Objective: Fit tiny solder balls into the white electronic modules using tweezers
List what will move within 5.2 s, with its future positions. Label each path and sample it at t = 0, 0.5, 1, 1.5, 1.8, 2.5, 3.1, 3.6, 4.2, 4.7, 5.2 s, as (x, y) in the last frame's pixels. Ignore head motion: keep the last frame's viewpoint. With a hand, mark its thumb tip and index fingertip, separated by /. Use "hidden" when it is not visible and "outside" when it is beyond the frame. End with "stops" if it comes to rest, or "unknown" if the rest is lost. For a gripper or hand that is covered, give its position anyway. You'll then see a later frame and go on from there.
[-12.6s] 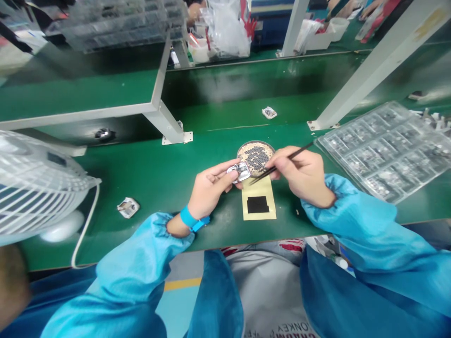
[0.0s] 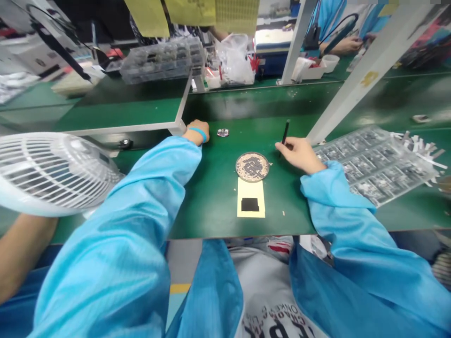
black tweezers: (285, 136) (254, 177) (257, 172) (263, 174) (262, 175) (262, 174) (285, 161) (301, 152) (320, 141) (249, 168) (250, 168)
white electronic module: hidden (233, 185) (235, 183) (239, 185) (239, 185) (239, 183) (225, 176) (228, 178) (231, 178) (233, 172) (235, 173)
left hand: (211, 138)/(207, 131) (241, 175)/(237, 180) (240, 177)/(238, 176) (238, 180)/(239, 176) (238, 180)/(239, 176) (240, 184)/(238, 176) (237, 179)/(234, 167) (238, 178)/(236, 174) (238, 176)/(236, 173) (225, 170)/(232, 164) (229, 177)/(234, 163)
right hand: (275, 144)/(283, 152) (243, 188)/(246, 184) (245, 183)/(249, 180) (247, 181)/(248, 176) (246, 181)/(246, 177) (244, 183)/(246, 178) (284, 151)/(273, 169) (409, 167)/(433, 166) (299, 147)/(299, 146) (236, 178)/(240, 181) (237, 174)/(241, 180)

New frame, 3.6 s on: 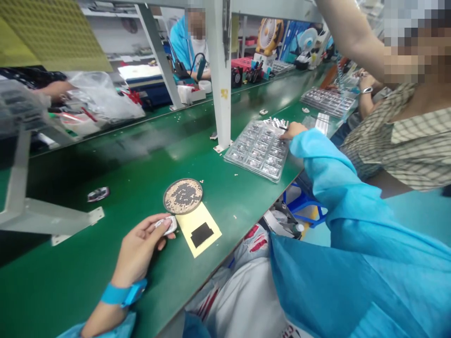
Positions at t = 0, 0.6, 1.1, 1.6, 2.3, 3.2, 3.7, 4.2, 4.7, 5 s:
black tweezers: (212, 163) (221, 148) (176, 203) (179, 202) (177, 202) (171, 202) (175, 204) (178, 212) (191, 181) (196, 169)
white electronic module: (167, 225) (170, 224) (162, 218) (166, 217) (167, 215) (168, 218) (167, 220) (166, 223) (128, 205) (106, 195)
white electronic module: (214, 137) (214, 137) (214, 137) (214, 137) (214, 137) (214, 137) (214, 137) (214, 137) (214, 137) (191, 145)
left hand: (173, 221)/(171, 216) (170, 218)/(170, 216) (149, 223)/(157, 210) (159, 228)/(158, 208) (168, 225)/(159, 209) (171, 223)/(170, 211) (170, 221)/(171, 211) (171, 221)/(171, 210) (145, 169)/(139, 165) (196, 151)/(191, 142)
right hand: (281, 138)/(288, 133) (209, 160)/(211, 158) (166, 224)/(175, 223) (166, 219)/(178, 219) (164, 218)/(178, 220) (151, 229)/(172, 217) (165, 219)/(161, 208) (172, 219)/(168, 216) (182, 185)/(181, 185) (188, 172)/(198, 174)

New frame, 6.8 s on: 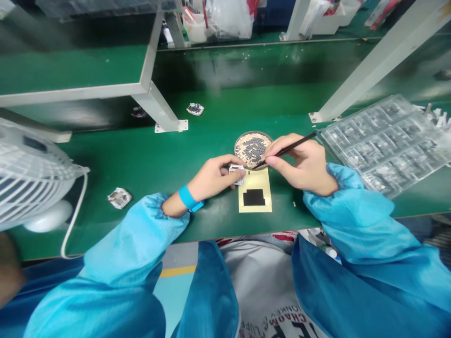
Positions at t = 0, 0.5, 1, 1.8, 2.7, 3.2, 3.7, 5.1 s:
black tweezers: (284, 151) (274, 160) (275, 157) (278, 153) (356, 129) (421, 128) outside (262, 153)
white electronic module: (237, 173) (237, 173) (238, 171) (238, 166) (245, 155) (252, 173) (250, 179) (242, 158)
left hand: (246, 173)/(245, 168) (243, 172)/(245, 163) (242, 176)/(245, 161) (239, 160)/(245, 152) (237, 160)/(231, 138) (248, 166)/(238, 160) (242, 157)/(242, 160) (240, 168)/(242, 150)
right hand: (267, 162)/(268, 158) (257, 169)/(255, 167) (257, 168)/(255, 162) (259, 162)/(260, 158) (346, 130)/(323, 143) (442, 141)/outside (450, 127)/outside (245, 166)/(249, 171)

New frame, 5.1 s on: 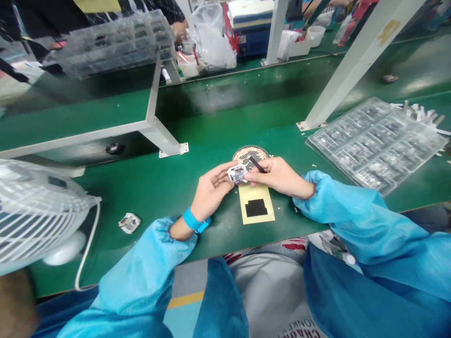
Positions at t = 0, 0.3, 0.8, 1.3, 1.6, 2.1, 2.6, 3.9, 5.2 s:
black tweezers: (257, 165) (257, 165) (257, 165) (251, 167) (253, 166) (252, 167) (252, 164) (253, 173) (283, 136)
white electronic module: (237, 174) (240, 174) (240, 174) (242, 176) (243, 175) (243, 177) (242, 174) (238, 176) (204, 134)
left hand: (239, 182)/(239, 164) (245, 185)/(241, 164) (243, 183)/(240, 165) (247, 184)/(244, 168) (247, 182)/(246, 168) (248, 182)/(245, 169) (246, 179)/(243, 167) (241, 179)/(242, 167) (151, 220)/(127, 207)
right hand: (243, 179)/(248, 183) (243, 177)/(249, 184) (242, 176)/(251, 182) (239, 181)/(243, 172) (237, 178)/(243, 176) (238, 177)/(244, 175) (236, 177)/(243, 173) (246, 177)/(242, 173) (279, 132)/(280, 136)

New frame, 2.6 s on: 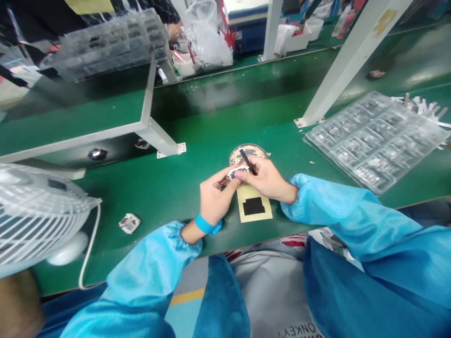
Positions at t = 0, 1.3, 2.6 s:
black tweezers: (248, 162) (249, 172) (279, 134)
white electronic module: (237, 173) (235, 175) (200, 134)
left hand: (243, 178)/(239, 165) (238, 178)/(239, 166) (150, 220)/(126, 207)
right hand: (232, 176)/(239, 171) (243, 175)/(239, 172) (275, 130)/(276, 133)

